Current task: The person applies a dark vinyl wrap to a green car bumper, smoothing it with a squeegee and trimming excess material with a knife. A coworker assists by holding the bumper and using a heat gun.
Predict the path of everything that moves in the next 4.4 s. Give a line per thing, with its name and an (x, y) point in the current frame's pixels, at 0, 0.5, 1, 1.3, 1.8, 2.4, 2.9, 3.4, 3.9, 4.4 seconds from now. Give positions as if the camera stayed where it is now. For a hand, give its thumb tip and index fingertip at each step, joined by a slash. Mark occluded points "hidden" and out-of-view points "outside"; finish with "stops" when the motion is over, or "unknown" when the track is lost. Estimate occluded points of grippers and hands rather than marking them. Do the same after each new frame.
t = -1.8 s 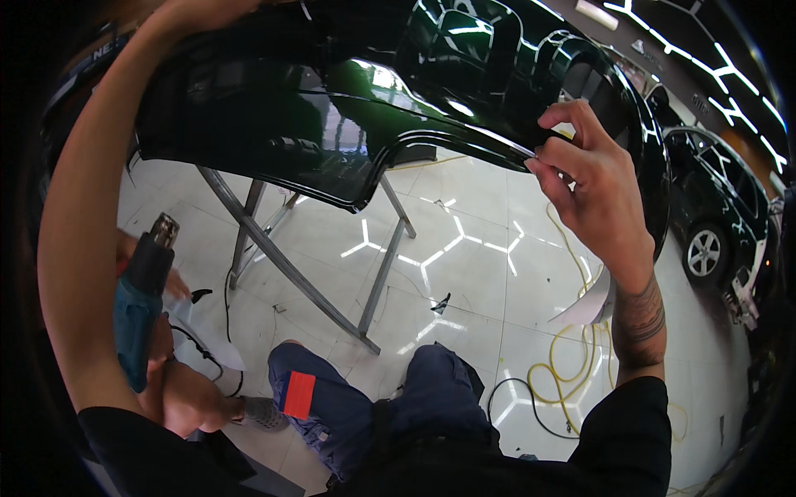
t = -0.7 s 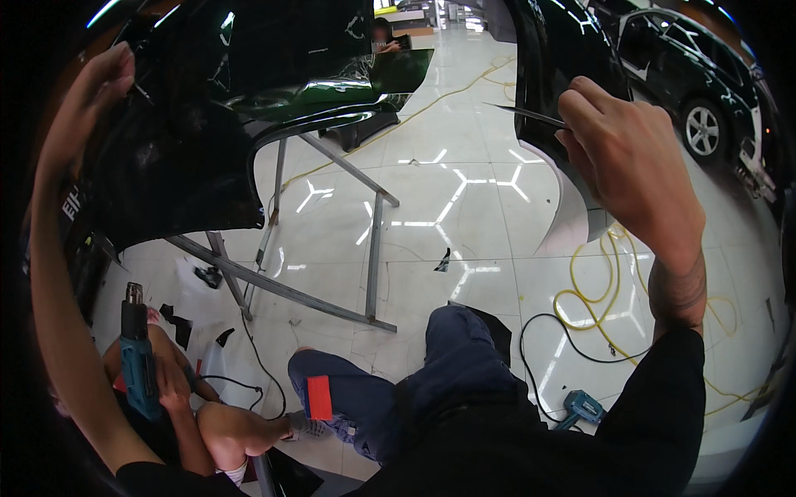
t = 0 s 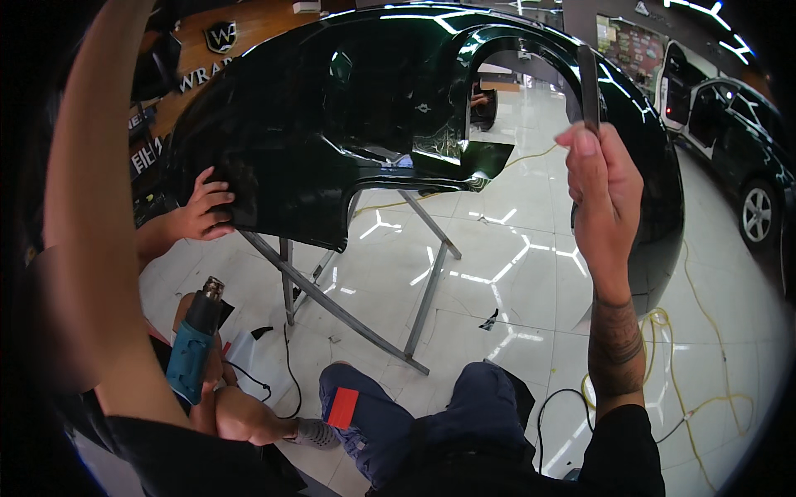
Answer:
slim metal utility knife: (588, 89) (630, 68) (497, 109) (458, 113) (243, 10) (640, 426) (656, 464) (701, 314) (701, 269) (493, 279)
long dark vinyl offcut: (459, 169) (700, 341) hidden hidden hidden hidden hidden hidden hidden hidden
short dark green vinyl offcut: (480, 159) (486, 159) (492, 159) (488, 163) (307, 109) hidden hidden hidden hidden hidden
right hand: (586, 130)/(565, 137) (619, 99)/(591, 105) (495, 149)/(517, 165) (467, 154)/(477, 173) (255, 33)/(258, 46) unknown

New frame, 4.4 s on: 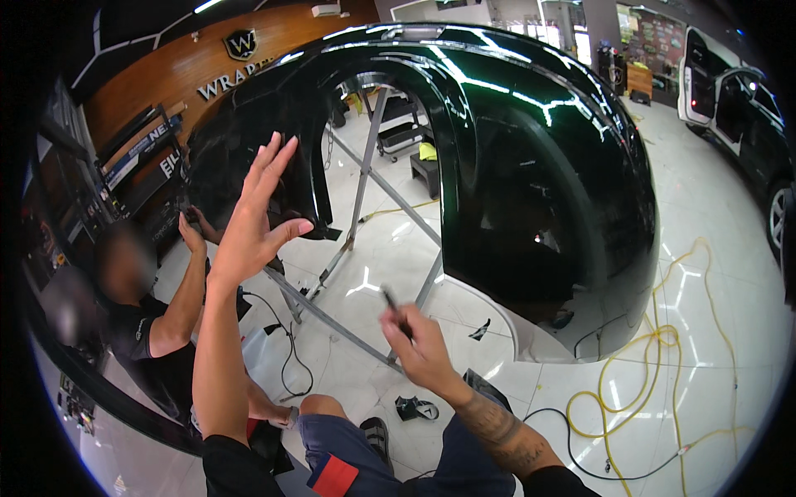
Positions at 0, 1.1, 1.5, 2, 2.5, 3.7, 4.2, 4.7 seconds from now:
slim metal utility knife: (394, 311) (375, 203) (372, 210) (395, 192) hidden hidden hidden (374, 213)
left hand: (311, 230)/(295, 144) (322, 235)/(298, 135) (331, 228)/(300, 136) (323, 223)/(300, 149) (317, 212)/(293, 142) (401, 173)/(347, 81) (414, 155)/(373, 80) (317, 217)/(301, 158)
right hand: (384, 326)/(386, 317) (341, 225)/(342, 233) (346, 228)/(350, 235) (365, 209)/(353, 221) (345, 225)/(344, 233) (377, 210)/(380, 206) (414, 188)/(414, 187) (345, 231)/(354, 232)

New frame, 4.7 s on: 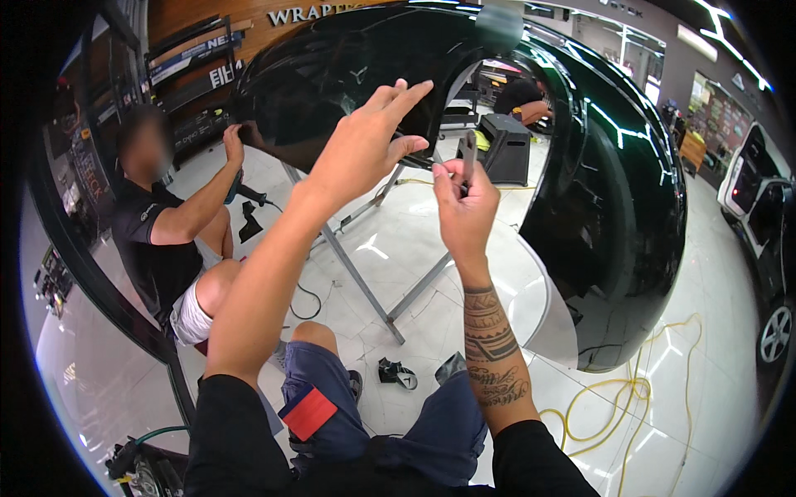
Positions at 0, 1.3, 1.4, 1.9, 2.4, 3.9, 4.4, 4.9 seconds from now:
slim metal utility knife: (469, 162) (474, 158) (473, 158) (490, 152) (505, 169) (468, 151) (448, 151) (461, 150)
tiny dark vinyl tab: (425, 163) (434, 170) (434, 169) (446, 165) (445, 169) (431, 163) (439, 161) (439, 162)
left hand: (420, 143)/(428, 85) (432, 177)/(422, 153) (430, 174)/(422, 152) (443, 159)/(428, 81) (446, 170)/(433, 87) (416, 157)/(413, 81) (413, 151)/(438, 132) (419, 156)/(445, 129)
right hand: (437, 167)/(442, 172) (441, 174)/(445, 183) (440, 173)/(447, 183) (447, 169)/(455, 171) (454, 172)/(455, 177) (440, 163)/(441, 169) (448, 160)/(454, 166) (453, 160)/(456, 167)

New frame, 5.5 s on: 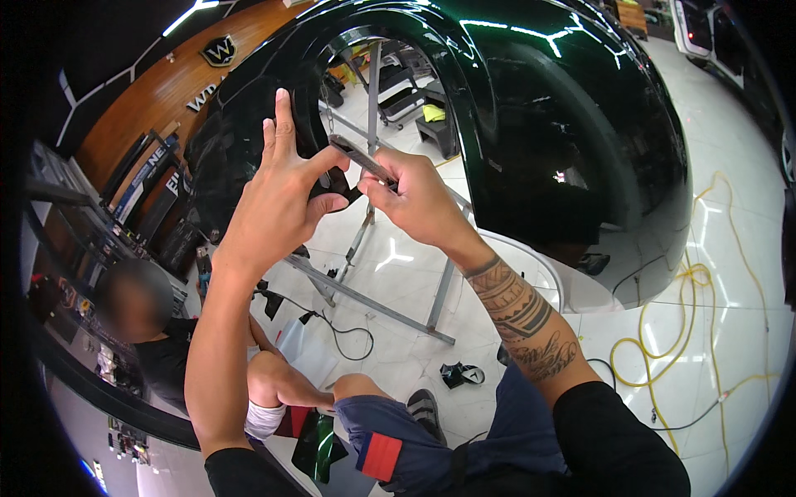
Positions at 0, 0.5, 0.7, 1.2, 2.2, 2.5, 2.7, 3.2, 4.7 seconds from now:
slim metal utility knife: (363, 162) (364, 158) (361, 158) (359, 157) (432, 213) (440, 236) (436, 259) (445, 302) (400, 380)
left hand: (327, 197)/(337, 164) (309, 198)/(333, 178) (313, 218)/(333, 204) (320, 213)/(350, 194) (325, 212)/(328, 188) (317, 213)/(329, 178) (311, 215)/(322, 183) (318, 225)/(325, 197) (413, 379)/(417, 378)
right hand: (361, 187)/(372, 190) (354, 185)/(367, 190) (355, 186)/(362, 190) (356, 182)/(365, 185) (421, 226)/(419, 232) (429, 247)/(430, 254) (427, 267)/(433, 277) (435, 319)/(442, 326) (432, 399)/(424, 385)

